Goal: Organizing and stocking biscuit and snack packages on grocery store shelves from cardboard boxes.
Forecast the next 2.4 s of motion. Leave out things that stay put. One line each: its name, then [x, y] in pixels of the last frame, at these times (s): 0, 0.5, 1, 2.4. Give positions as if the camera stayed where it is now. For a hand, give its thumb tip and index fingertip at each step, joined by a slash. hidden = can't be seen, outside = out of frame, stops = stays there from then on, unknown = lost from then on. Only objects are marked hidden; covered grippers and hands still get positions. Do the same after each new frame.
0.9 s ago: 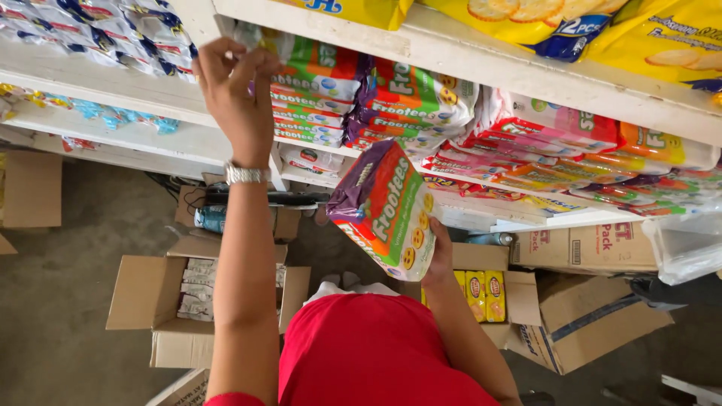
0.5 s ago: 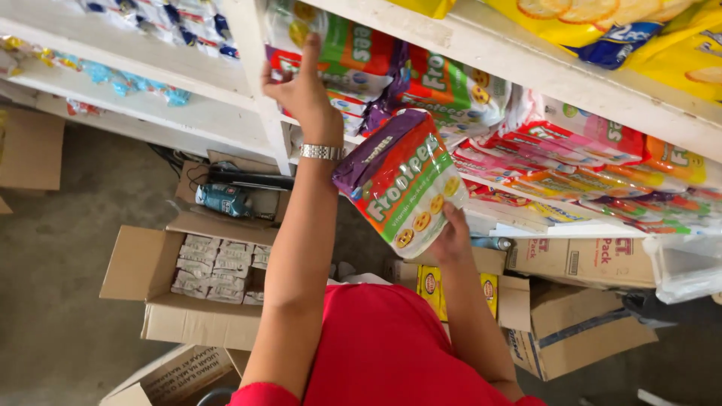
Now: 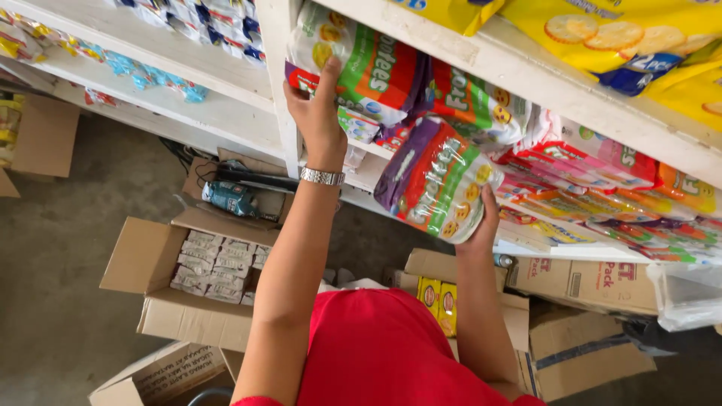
Frootees biscuit pack with purple end: [440, 183] [452, 172] [328, 108] [316, 107]
Frootees biscuit pack with purple end: [357, 63] [304, 154] [246, 191] [256, 235]
left hand: [332, 66]/[310, 56] [264, 153]/[285, 127] [224, 192]/[267, 161] [197, 227]/[240, 187]
right hand: [488, 189]/[470, 169] [499, 175]/[476, 156] [379, 117]/[358, 101] [319, 126]/[314, 110]

